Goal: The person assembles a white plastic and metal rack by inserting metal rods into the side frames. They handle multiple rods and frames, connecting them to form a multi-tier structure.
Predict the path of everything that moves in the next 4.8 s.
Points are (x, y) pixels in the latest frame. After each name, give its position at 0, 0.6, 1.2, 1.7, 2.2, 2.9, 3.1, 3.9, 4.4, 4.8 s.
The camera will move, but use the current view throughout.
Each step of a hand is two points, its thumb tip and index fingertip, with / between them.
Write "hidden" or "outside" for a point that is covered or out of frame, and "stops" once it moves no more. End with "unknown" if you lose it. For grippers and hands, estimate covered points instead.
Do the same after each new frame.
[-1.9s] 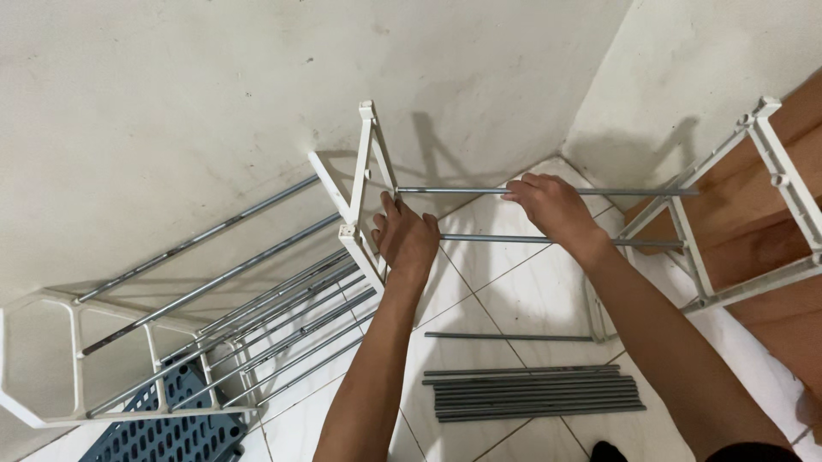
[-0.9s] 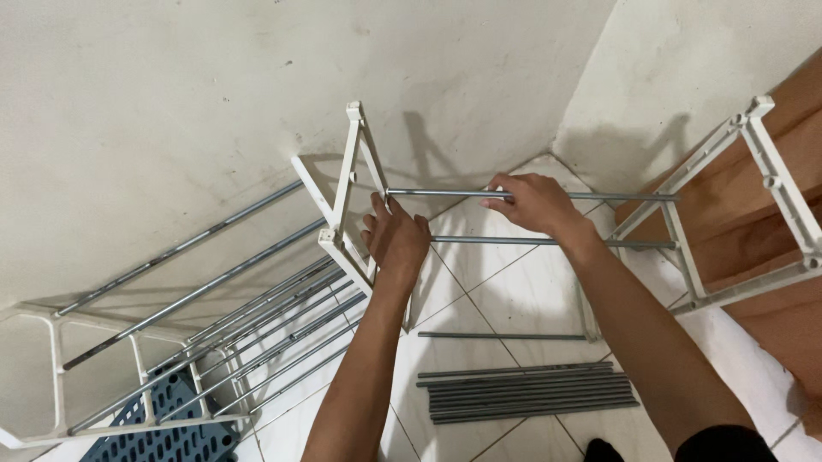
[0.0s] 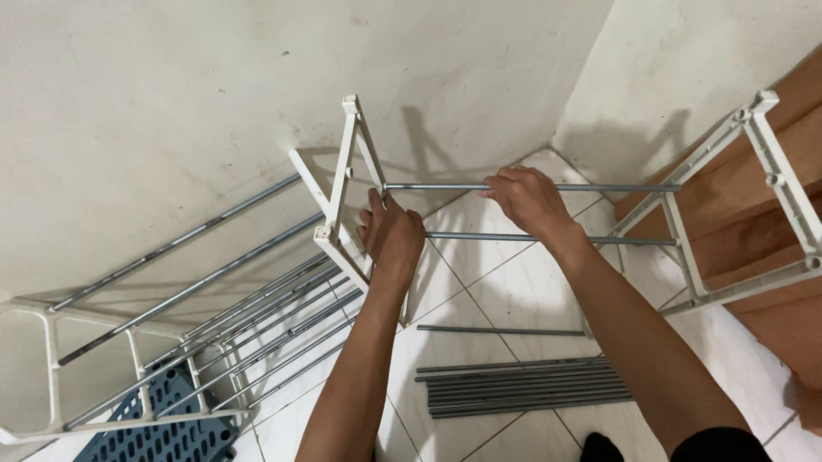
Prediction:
white plastic side frame: (361, 212) (358, 212) (359, 213) (359, 213) (360, 212) (360, 210) (361, 208) (363, 213) (391, 228) (391, 228)
white plastic side frame: (678, 228) (678, 228) (678, 228) (678, 228) (678, 228) (678, 228) (678, 228) (678, 228) (695, 239) (693, 241)
left hand: (409, 216)/(389, 203) (406, 218)/(385, 203) (408, 220)/(385, 200) (408, 224)/(386, 200) (407, 222)/(388, 203) (405, 224)/(386, 204) (406, 222)/(388, 203) (402, 216)/(392, 203) (540, 205)/(545, 178) (565, 207)/(570, 197)
right hand: (483, 192)/(487, 184) (479, 196)/(489, 186) (480, 197)/(488, 194) (486, 194)/(495, 197) (492, 195)/(497, 187) (488, 196)/(496, 188) (490, 194)/(497, 196) (583, 203)/(594, 193) (645, 207)/(662, 197) (673, 217)/(675, 222)

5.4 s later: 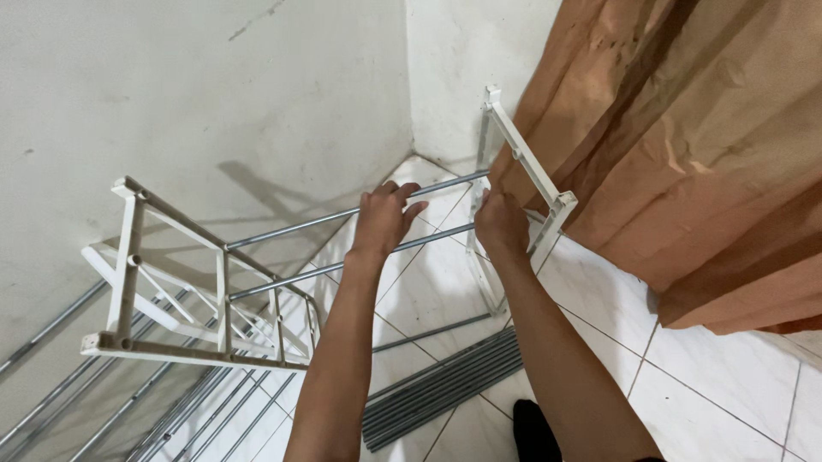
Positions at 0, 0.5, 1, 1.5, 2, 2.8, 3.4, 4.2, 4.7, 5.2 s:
left hand: (425, 204)/(416, 190) (422, 189)/(417, 191) (425, 191)/(419, 198) (420, 191)/(417, 197) (420, 195)/(417, 201) (420, 195)/(417, 201) (422, 196)/(417, 202) (422, 195)/(416, 201) (410, 223)/(394, 222) (413, 244)/(392, 259)
right hand: (486, 192)/(493, 193) (488, 195)/(491, 179) (489, 186)/(493, 162) (489, 187)/(492, 165) (490, 186)/(492, 162) (489, 188)/(492, 165) (490, 188)/(496, 163) (485, 194)/(490, 170) (450, 196)/(465, 183) (387, 202)/(414, 204)

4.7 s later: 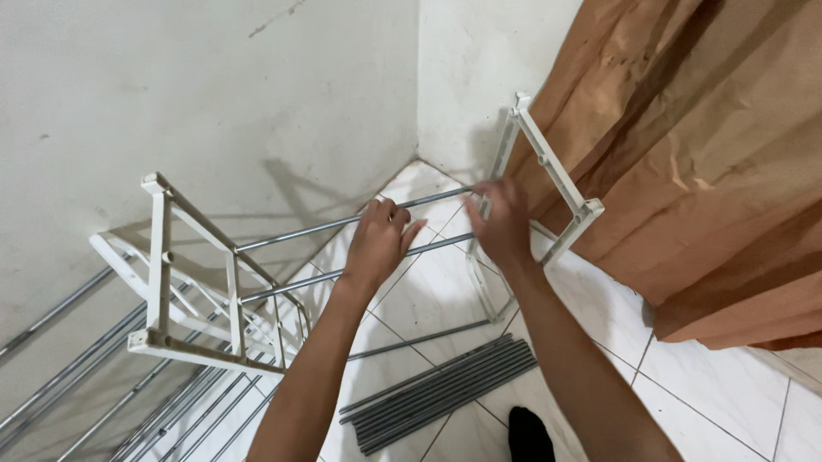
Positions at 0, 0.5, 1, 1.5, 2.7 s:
left hand: (422, 224)/(406, 222) (425, 245)/(402, 260) (427, 245)/(404, 257) (433, 250)/(408, 261) (432, 251)/(404, 263)
right hand: (463, 199)/(478, 187) (398, 203)/(425, 206) (393, 213)/(404, 202) (393, 213)/(411, 211) (395, 213)/(409, 211)

